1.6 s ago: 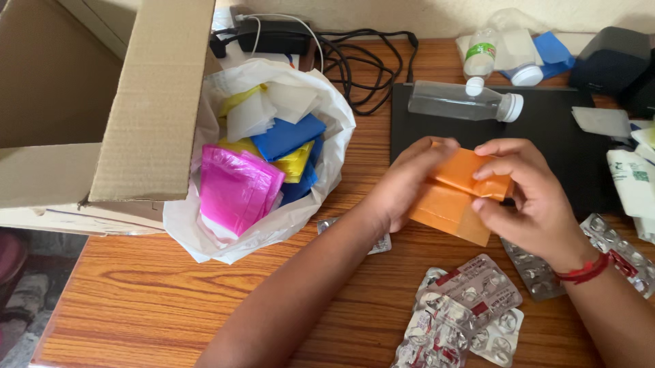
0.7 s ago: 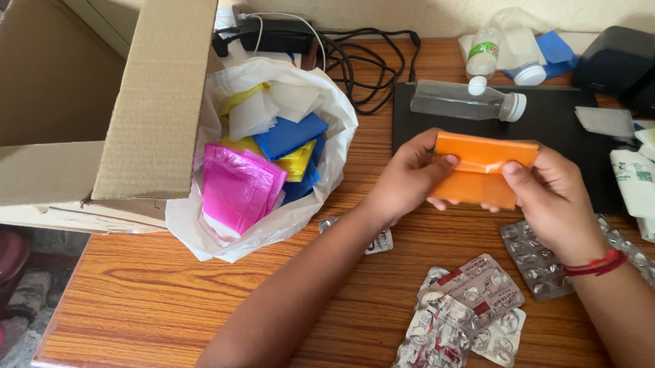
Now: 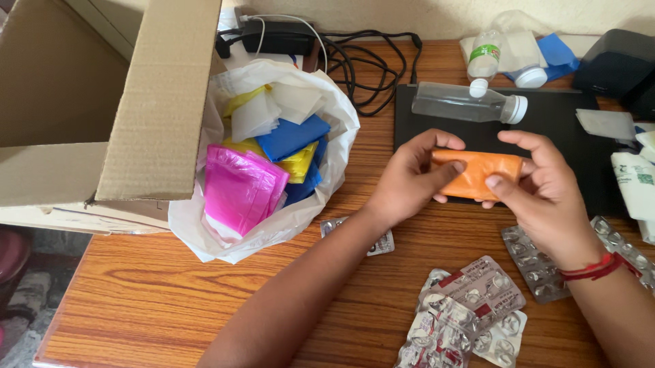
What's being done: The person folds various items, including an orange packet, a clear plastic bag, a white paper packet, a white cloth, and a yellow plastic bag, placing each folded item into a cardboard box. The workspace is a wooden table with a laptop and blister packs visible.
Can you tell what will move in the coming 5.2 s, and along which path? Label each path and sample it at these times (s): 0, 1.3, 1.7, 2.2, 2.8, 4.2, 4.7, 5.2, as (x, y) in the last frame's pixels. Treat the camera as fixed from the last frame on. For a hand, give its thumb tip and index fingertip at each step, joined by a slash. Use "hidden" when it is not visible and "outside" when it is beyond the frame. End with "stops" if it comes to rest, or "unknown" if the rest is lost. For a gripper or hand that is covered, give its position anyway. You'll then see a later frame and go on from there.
orange plastic packet: (477, 175) (481, 169) (481, 177) (476, 168) (487, 161) hidden (226, 131) (226, 131)
clear plastic bag: (606, 124) (606, 124) (606, 124) (606, 124) (606, 124) (606, 124) (606, 124) (589, 125)
left hand: (461, 166)/(461, 150) (475, 180)/(471, 174) (472, 169)/(470, 184) (462, 166)/(461, 158) (470, 176)/(468, 180) (449, 149)/(450, 144) (438, 150)/(443, 143) (442, 161)/(445, 156)
right hand: (493, 180)/(499, 140) (492, 176)/(487, 171) (490, 177)/(486, 173) (480, 188)/(472, 182) (500, 172)/(490, 162) (225, 188)/(221, 171) (329, 157)/(318, 129) (591, 147)/(608, 102)

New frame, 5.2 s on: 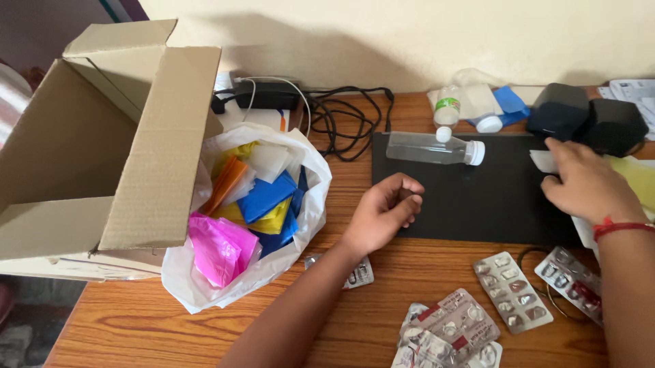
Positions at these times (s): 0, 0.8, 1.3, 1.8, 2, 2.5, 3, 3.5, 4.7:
clear plastic bag: (545, 162) (440, 194) (422, 187) (436, 178) (433, 180) (425, 202) (430, 192) (434, 183) (427, 194)
left hand: (417, 199)/(419, 195) (422, 207)/(425, 199) (418, 197)/(419, 197) (403, 190)/(392, 173) (417, 200)/(412, 181) (423, 199)/(418, 180) (391, 182)/(390, 165) (387, 185)/(378, 150) (362, 170)/(365, 169)
right hand: (550, 180)/(558, 142) (450, 179)/(440, 177) (431, 199)/(429, 174) (457, 183)/(447, 171) (452, 186)/(444, 175) (426, 210)/(436, 210) (463, 179)/(465, 177) (472, 168)/(473, 160) (457, 199)/(453, 162)

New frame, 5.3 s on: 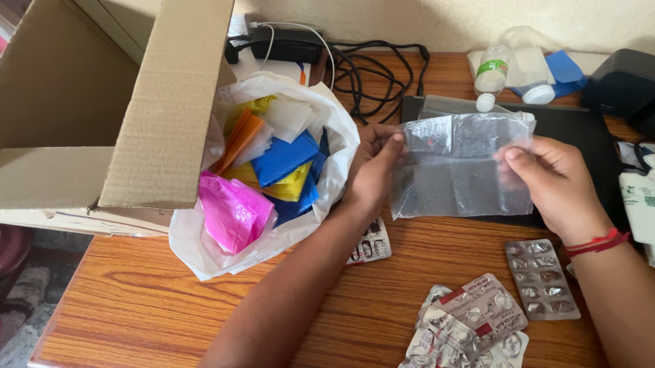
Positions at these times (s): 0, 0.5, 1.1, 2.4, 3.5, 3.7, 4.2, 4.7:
clear plastic bag: (462, 166) (459, 165) (466, 166) (463, 151) (469, 163) (469, 167) (484, 187) (469, 156)
left hand: (399, 137)/(399, 133) (404, 136)/(398, 139) (405, 132)/(404, 135) (400, 141)/(406, 139) (415, 153)/(405, 134) (424, 164)/(414, 130) (449, 171)/(449, 141) (450, 165)/(453, 163)
right hand: (512, 156)/(501, 154) (511, 158)/(503, 156) (521, 154)/(507, 150) (524, 149)/(518, 146) (531, 154)/(539, 141) (529, 160)/(534, 124) (538, 140)/(549, 116) (544, 129)/(522, 123)

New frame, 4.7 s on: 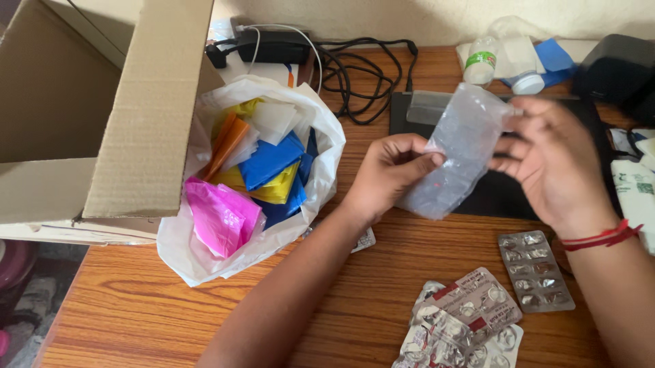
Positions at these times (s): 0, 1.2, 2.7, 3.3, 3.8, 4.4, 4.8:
clear plastic bag: (457, 150) (439, 161) (451, 165) (462, 152) (459, 153) (451, 163) (447, 172)
left hand: (439, 160)/(442, 158) (424, 151)/(422, 150) (398, 137)/(401, 138) (392, 131)/(396, 138) (390, 132)/(391, 137) (399, 134)/(403, 140) (402, 136)/(402, 145)
right hand: (530, 120)/(508, 115) (461, 166)/(453, 160) (492, 165)/(484, 161) (513, 146)/(511, 138) (512, 146)/(507, 138) (495, 150)/(491, 149) (477, 167)/(473, 159)

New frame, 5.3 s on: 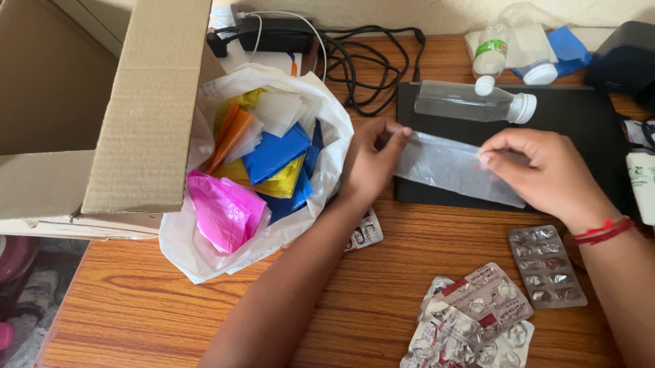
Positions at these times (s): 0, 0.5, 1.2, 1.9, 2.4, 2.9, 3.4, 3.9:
clear plastic bag: (457, 169) (449, 161) (459, 182) (458, 178) (434, 183) (444, 181) (464, 182) (450, 178)
left hand: (409, 131)/(405, 140) (458, 211)/(469, 165) (431, 167)/(429, 119) (424, 162)/(419, 160) (422, 166)/(416, 161) (422, 165)/(416, 162) (456, 191)/(456, 148) (429, 201)/(421, 126)
right hand: (483, 160)/(481, 158) (476, 166)/(475, 160) (485, 170)/(479, 164) (486, 160)/(482, 151) (440, 150)/(458, 130) (460, 157)/(473, 125) (471, 158)/(479, 132) (472, 156)/(478, 132)

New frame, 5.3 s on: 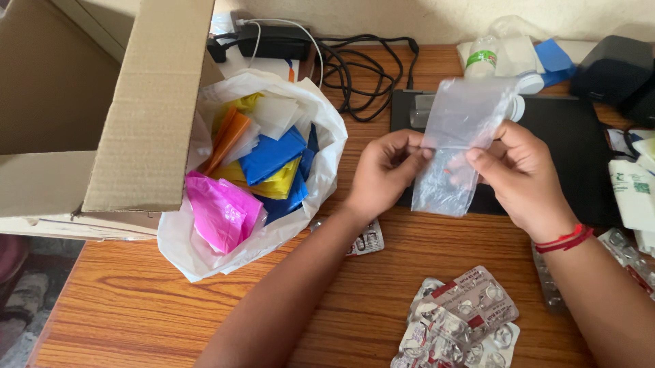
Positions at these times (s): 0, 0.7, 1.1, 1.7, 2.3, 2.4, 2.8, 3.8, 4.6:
clear plastic bag: (457, 146) (443, 190) (437, 177) (450, 161) (457, 180) (459, 181) (448, 187) (452, 203) (464, 183)
left hand: (430, 155)/(436, 148) (413, 148)/(429, 153) (424, 148)/(420, 127) (440, 172)/(424, 114) (442, 168)/(446, 125) (446, 169)/(448, 122) (438, 165)/(434, 125) (448, 181)/(454, 139) (438, 170)/(437, 126)
right hand: (474, 152)/(469, 144) (483, 160)/(463, 155) (453, 182)/(452, 142) (467, 159)/(474, 131) (463, 164)/(469, 130) (463, 164)/(469, 132) (460, 165)/(459, 147) (463, 165)/(459, 159) (485, 147)/(479, 149)

